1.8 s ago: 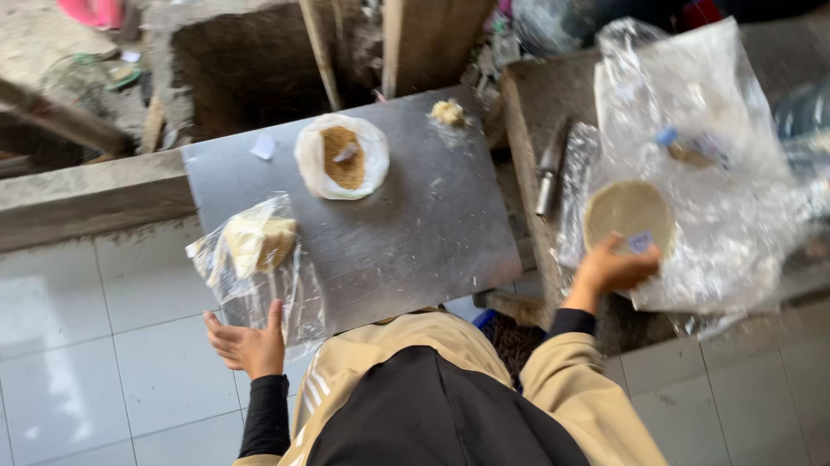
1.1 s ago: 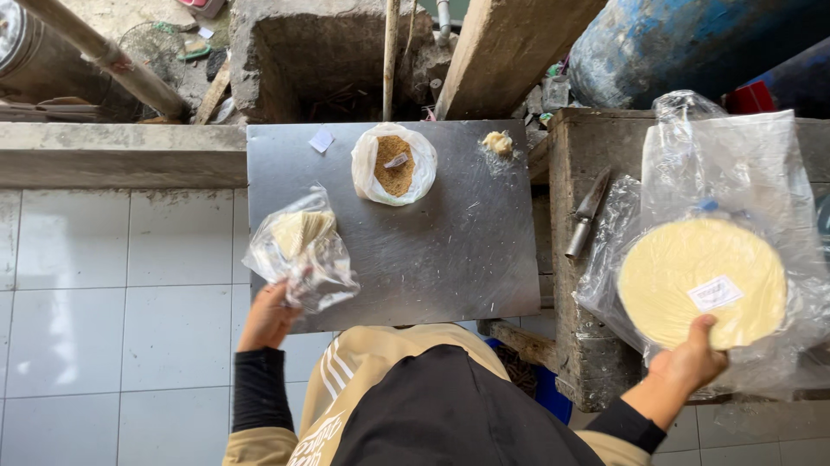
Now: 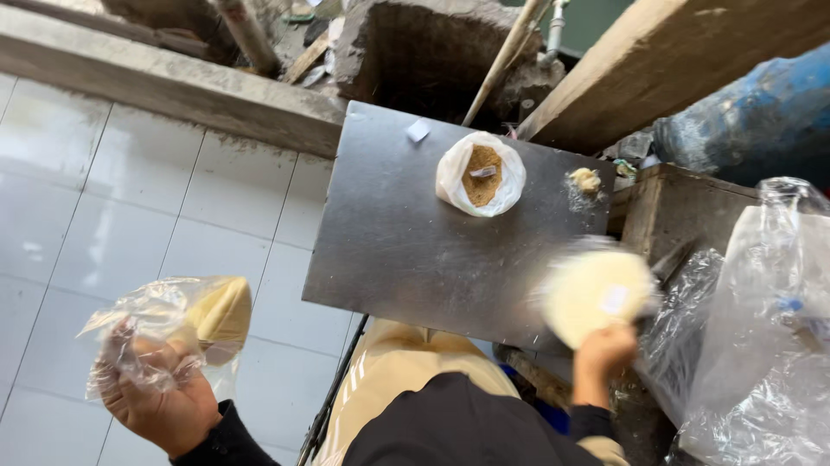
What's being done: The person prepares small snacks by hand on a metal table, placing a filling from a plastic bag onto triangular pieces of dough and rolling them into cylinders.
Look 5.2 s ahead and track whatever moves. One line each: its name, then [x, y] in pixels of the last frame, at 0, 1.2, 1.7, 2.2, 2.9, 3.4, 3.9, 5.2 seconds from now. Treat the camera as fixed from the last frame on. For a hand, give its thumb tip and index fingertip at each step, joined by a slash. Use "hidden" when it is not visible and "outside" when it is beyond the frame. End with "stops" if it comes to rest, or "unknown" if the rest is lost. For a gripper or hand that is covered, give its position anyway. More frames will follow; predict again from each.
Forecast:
pack of round dough sheets: [598, 296] [375, 318] [488, 311] [647, 322] [739, 374] [747, 376] stops
clear plastic bag of dough triangles: [182, 330] [209, 251] [372, 217] [389, 192] [437, 240] [405, 281] [405, 281] [418, 289]
left hand: [131, 347]/[132, 336] [179, 297]/[182, 279] [296, 229]/[308, 209] [308, 212]/[321, 187] [387, 279]/[396, 268] [347, 329]/[327, 297] [419, 342]/[405, 302] [358, 255]/[358, 245]
right hand: [589, 302]/[590, 293] [417, 308]/[404, 305] [491, 339]/[488, 336] [686, 360]/[699, 353] [705, 392]/[737, 406] unknown

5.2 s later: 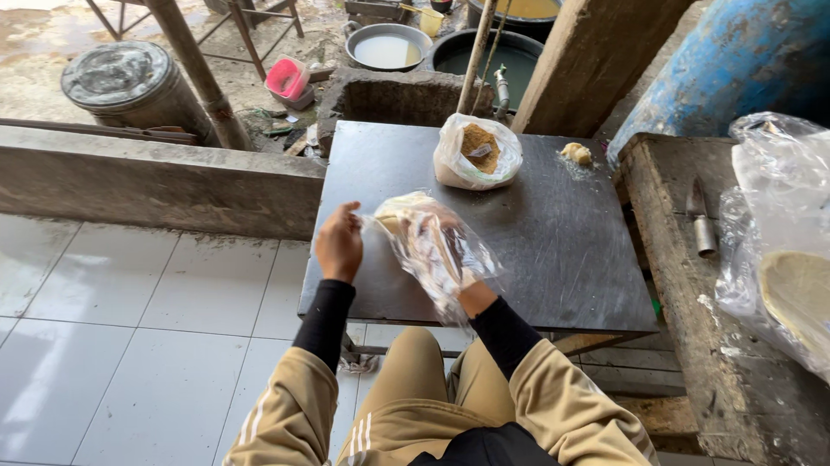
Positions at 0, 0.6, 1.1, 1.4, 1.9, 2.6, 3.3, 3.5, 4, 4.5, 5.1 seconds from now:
clear plastic bag of dough triangles: [425, 243] [392, 242] [386, 249] [377, 242] stops
small stack of dough triangles: hidden [557, 233] [480, 242] [462, 271] [457, 292] [427, 248] [419, 249] stops
single triangular dough wrapper: hidden hidden hidden hidden [477, 269] [486, 239] [490, 246] stops
left hand: [355, 219]/[355, 204] [448, 244]/[440, 199] [404, 291]/[401, 265] [449, 266]/[439, 249] [435, 260]/[478, 256] [420, 246]/[413, 216] [570, 283]/[586, 249] [568, 258]/[582, 229] [606, 299]/[607, 254] [554, 279]/[546, 241] [439, 278]/[431, 254]
right hand: [421, 245]/[417, 232] [570, 218]/[564, 214] [471, 261]/[467, 251] [467, 265]/[468, 253] [475, 305]/[475, 287] [489, 246]/[489, 242] [565, 197]/[568, 202] [588, 214]/[582, 215] [653, 189]/[650, 187] [707, 180]/[718, 182] [625, 259]/[640, 255]

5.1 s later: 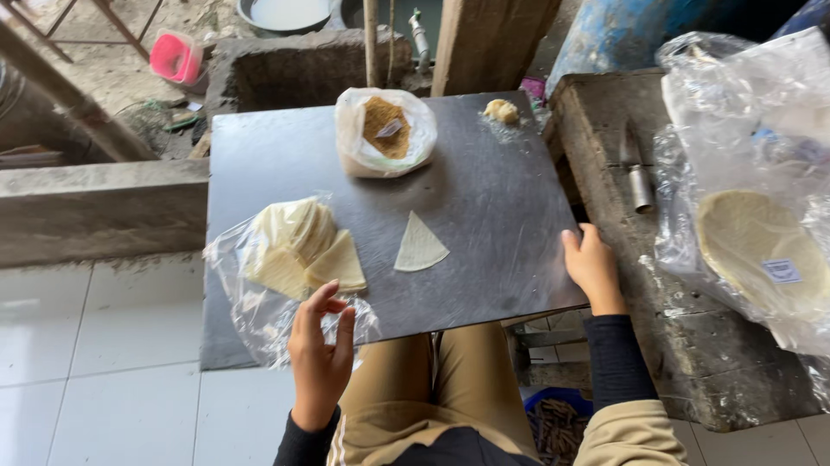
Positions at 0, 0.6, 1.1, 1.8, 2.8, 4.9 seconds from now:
left hand: [350, 310]/[333, 286] [276, 326]/[244, 307] stops
right hand: [566, 232]/[583, 223] [568, 235]/[579, 235] [570, 236]/[580, 238] [568, 235]/[577, 238] [570, 233]/[577, 238] [581, 342]/[580, 348]

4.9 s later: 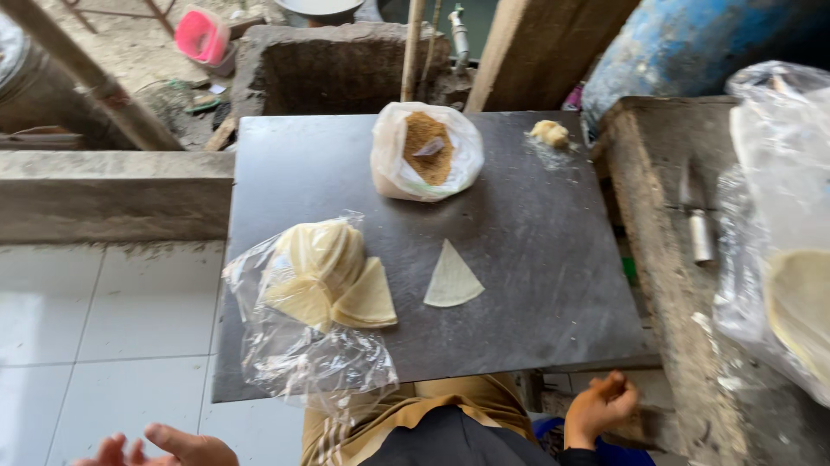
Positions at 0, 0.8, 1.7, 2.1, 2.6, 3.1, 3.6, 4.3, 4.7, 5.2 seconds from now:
right hand: [614, 370]/[611, 376] [589, 170]/[569, 144] [558, 210]/[528, 187] [491, 260]/[454, 245] [473, 263]/[443, 248] [459, 257]/[447, 237] [460, 270]/[439, 246] [482, 170]/[467, 155] [428, 145]/[413, 135] [426, 145]/[412, 135]

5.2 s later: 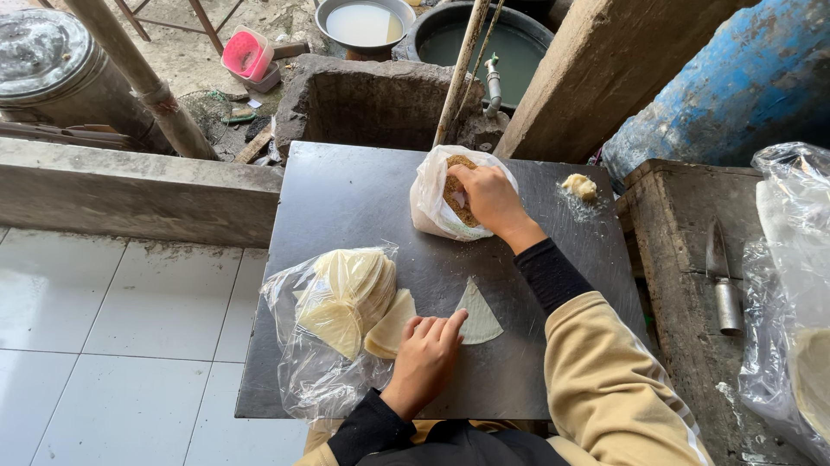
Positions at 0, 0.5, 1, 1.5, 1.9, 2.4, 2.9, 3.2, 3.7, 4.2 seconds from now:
small folded paper label scoop: [461, 193] [467, 194] [489, 283] [471, 314] [499, 275] [477, 204] stops
left hand: [459, 337]/[462, 311] [456, 336]/[454, 306] [457, 337]/[448, 303] [459, 336]/[446, 299] [451, 329]/[449, 299] [464, 330]/[462, 301] [467, 326]/[470, 307] [466, 333]/[472, 311] [466, 331]/[472, 309] [471, 342]/[477, 315]
right hand: [463, 183]/[450, 172] [478, 186]/[476, 162] [501, 273]/[497, 248] [479, 328]/[469, 310] [513, 268]/[511, 254] [484, 221]/[490, 193] [496, 332]/[501, 306] [492, 325]/[501, 301] [486, 326]/[495, 306] [482, 333]/[487, 305]

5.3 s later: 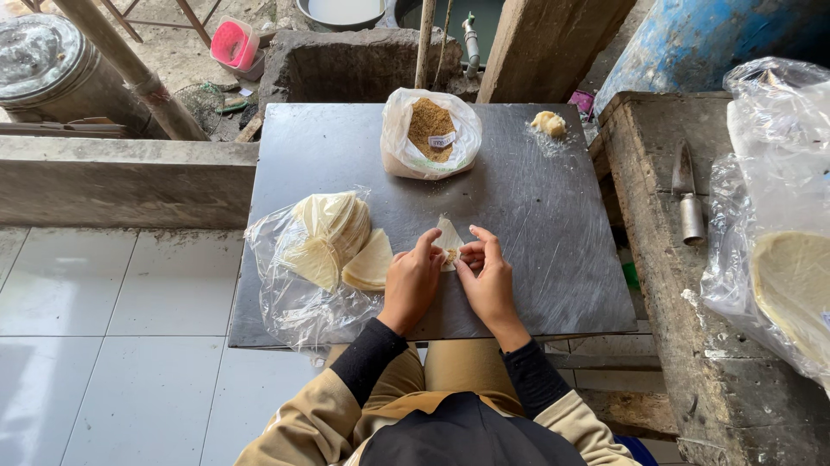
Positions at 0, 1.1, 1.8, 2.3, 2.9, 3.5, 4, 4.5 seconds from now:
left hand: [441, 256]/[437, 232] [447, 261]/[446, 234] [444, 251]/[438, 215] [445, 258]/[445, 227] [443, 248]/[439, 223] [444, 245]/[434, 220] [441, 248]/[436, 224] [437, 234]/[418, 198]
right hand: [458, 259]/[472, 228] [453, 262]/[453, 224] [454, 251]/[459, 214] [456, 255]/[458, 219] [454, 250]/[454, 215] [451, 245]/[453, 215] [451, 247]/[454, 217] [449, 230]/[461, 204]

